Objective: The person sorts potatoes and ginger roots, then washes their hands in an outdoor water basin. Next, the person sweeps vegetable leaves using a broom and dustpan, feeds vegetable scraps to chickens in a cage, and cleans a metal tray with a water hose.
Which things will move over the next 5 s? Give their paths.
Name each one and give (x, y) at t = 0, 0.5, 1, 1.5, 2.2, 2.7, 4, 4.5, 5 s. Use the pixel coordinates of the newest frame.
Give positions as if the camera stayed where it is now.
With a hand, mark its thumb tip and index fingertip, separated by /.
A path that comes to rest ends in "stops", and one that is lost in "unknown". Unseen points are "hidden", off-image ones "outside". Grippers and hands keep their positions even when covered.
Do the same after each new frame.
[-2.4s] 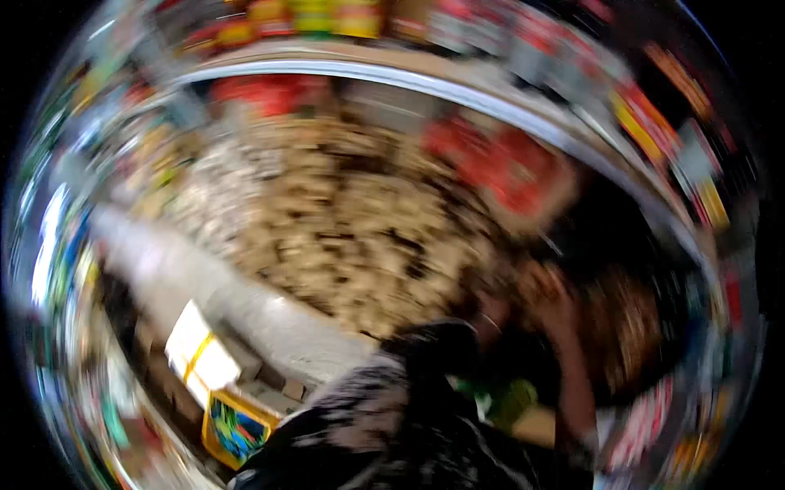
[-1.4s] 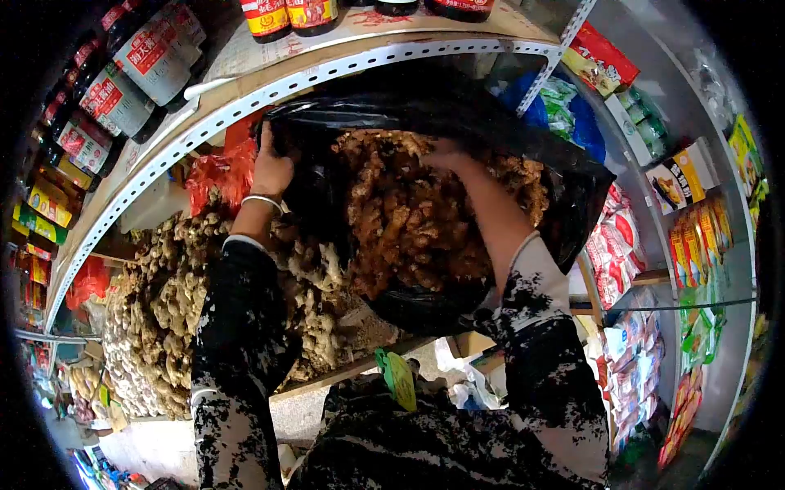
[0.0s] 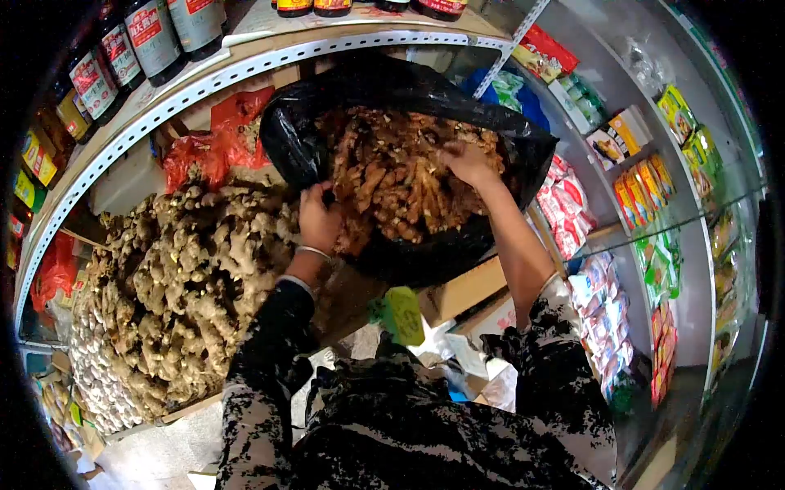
large black plastic bag: (405, 171) (423, 146) (423, 144) (426, 148) (429, 136) (426, 134) (419, 138) (424, 145) (424, 142)
brown ginger clump: hidden (383, 79) (388, 91) (394, 92) (381, 97) (408, 112) hidden hidden hidden
left hand: (333, 202)/(328, 184) (332, 88)/(321, 58) (355, 107)/(352, 92) (365, 91)/(362, 83) (357, 103)/(354, 86) (382, 104)/(383, 114) (369, 107)/(352, 90) (334, 77)/(333, 65) (357, 65)/(355, 59)
right hand: (437, 154)/(446, 147) (418, 68)/(420, 63) (390, 77)/(395, 68) (396, 87)/(405, 79) (401, 107)/(392, 89) (437, 124)/(432, 93) (411, 108)/(398, 107) (412, 87)/(406, 72) (395, 80)/(390, 67)

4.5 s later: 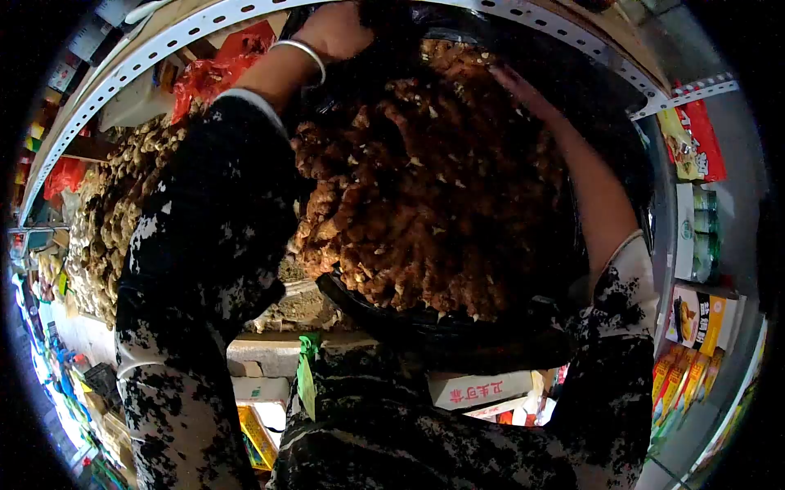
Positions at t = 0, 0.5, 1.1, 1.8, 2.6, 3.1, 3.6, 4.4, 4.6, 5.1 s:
large black plastic bag: (460, 184) (461, 182) (452, 190) (457, 184) (463, 185) (434, 164) (416, 163) (429, 169) stops
left hand: (366, 30)/(375, 11) (405, 21)/(410, 10) (425, 19)/(442, 30) (380, 58)/(394, 42) (361, 64)/(374, 59) (322, 60)/(331, 40) (299, 85)/(300, 54) (347, 242)/(349, 170) (354, 238)/(353, 169) (356, 238)/(355, 170)
right hand: (501, 78)/(503, 54) (478, 59)/(478, 38) (477, 243)/(484, 215) (512, 95)/(521, 89) (449, 93)/(448, 83) (431, 66)/(427, 55) (426, 55)/(416, 40) (417, 64)/(419, 57) (419, 52)/(424, 43) (427, 36)/(432, 30)

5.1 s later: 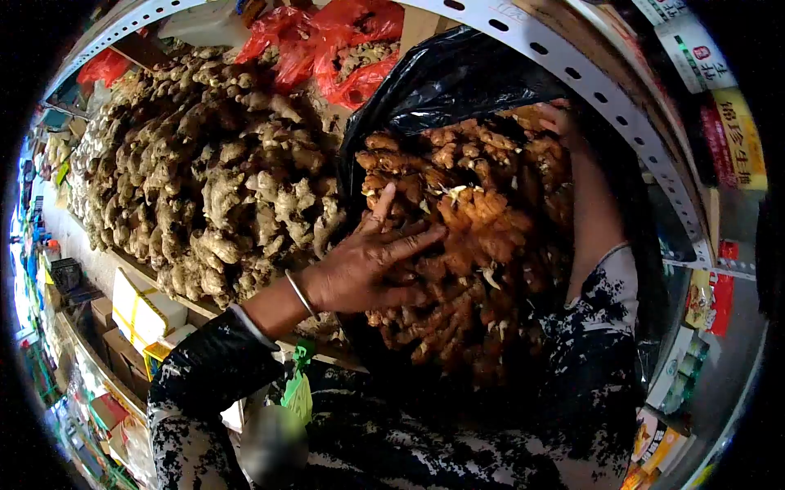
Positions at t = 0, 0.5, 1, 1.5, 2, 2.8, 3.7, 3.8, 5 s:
large black plastic bag: (485, 227) (485, 227) (500, 246) (509, 262) stops
long brown ginger root: (530, 119) (529, 154) (510, 202) (504, 188) stops
sprouting brown ginger piece: hidden hidden hidden hidden hidden hidden (606, 307) (569, 314) hidden
left hand: (417, 301)/(445, 234) (413, 295)/(439, 249) (488, 283)/(506, 211) (475, 272)/(498, 209) (448, 231)/(445, 155) (441, 254)/(452, 190) (437, 247)/(456, 189) (437, 241)/(455, 186) (234, 297)/(219, 255)
right hand: (535, 99)/(540, 93) (550, 181)/(567, 173) (605, 191)/(599, 186) (537, 193)/(564, 161) (540, 187)/(562, 157) (573, 172)/(586, 159) (596, 318)/(614, 310) (558, 332)/(584, 319) (545, 135)/(551, 110)

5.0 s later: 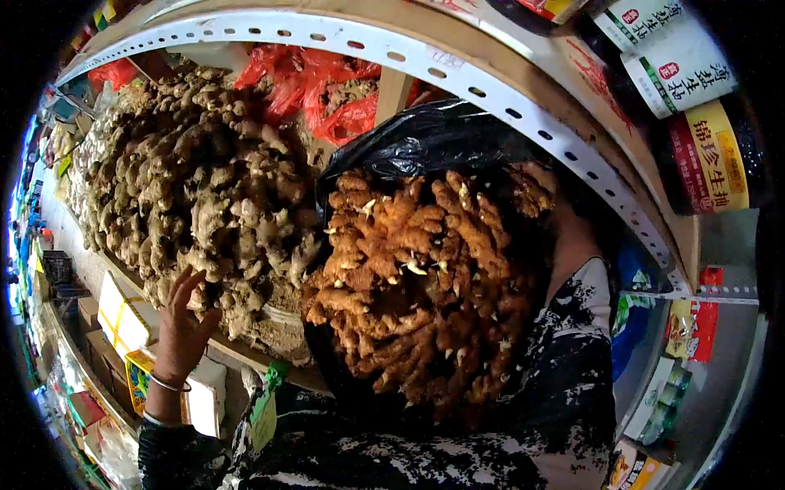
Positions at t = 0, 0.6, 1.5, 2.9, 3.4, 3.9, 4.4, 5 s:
large black plastic bag: (442, 263) (442, 263) (442, 263) (442, 263) (463, 299) (460, 325) (456, 368) (456, 368)
brown ginger clump: (531, 190) (548, 221) (529, 195) hidden hidden hidden hidden hidden
left hand: (211, 314)/(200, 274) (256, 307)/(249, 265) (322, 304)/(322, 253) (312, 308)/(315, 252) (312, 317)/(316, 314) (264, 326)/(267, 320) (278, 369)/(271, 317) (384, 384)/(392, 339)
right hand: (522, 173)/(530, 147) (515, 202)/(522, 172) (521, 194)/(524, 170) (387, 362)/(376, 328) (409, 387)/(399, 361) (293, 384)/(283, 378) (286, 374)/(287, 373) (484, 385)/(509, 376)

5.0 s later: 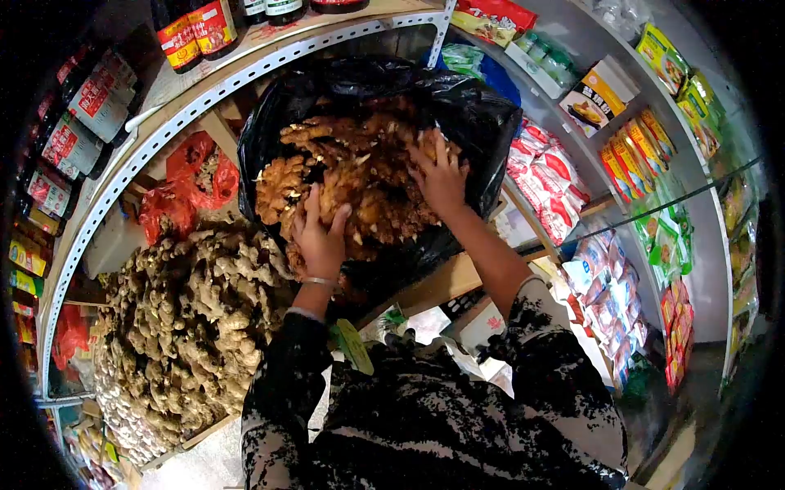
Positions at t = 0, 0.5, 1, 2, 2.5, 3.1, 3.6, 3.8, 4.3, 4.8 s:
large black plastic bag: (378, 171) (378, 171) (369, 178) (347, 184) (309, 250) hidden hidden hidden hidden hidden
left hand: (347, 210)/(317, 184) (353, 207)/(314, 182) (357, 208)/(308, 184) (293, 337)/(269, 325) (276, 379)/(264, 370) outside outside outside outside outside
right hand: (415, 171)/(412, 148) (408, 150)/(416, 121) (445, 152)/(453, 146) (354, 130)/(362, 126) (266, 189)/(261, 163) (210, 477)/(203, 470) outside outside outside outside

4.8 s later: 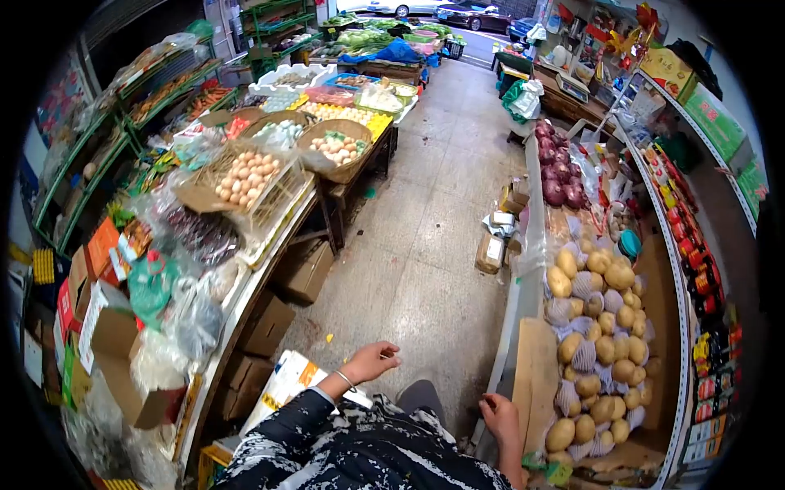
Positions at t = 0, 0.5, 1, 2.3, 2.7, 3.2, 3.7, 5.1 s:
blue plastic bag: (386, 53) (386, 53) (386, 53) (386, 53) (386, 53) (383, 53) (361, 58) hidden
left hand: (397, 362)/(395, 352) (458, 180)/(454, 178) (442, 95)/(440, 96) (433, 39)/(431, 40) (399, 36)/(396, 37) (366, 34)/(361, 37) (320, 37)/(316, 39) (241, 43)/(239, 44)
right hand: (484, 403)/(488, 395) (512, 191)/(512, 190) (499, 114)/(500, 116) (499, 97)/(501, 98) (460, 72)/(461, 73) (356, 37)/(354, 39) (342, 44)/(342, 46) (291, 54)/(291, 54)

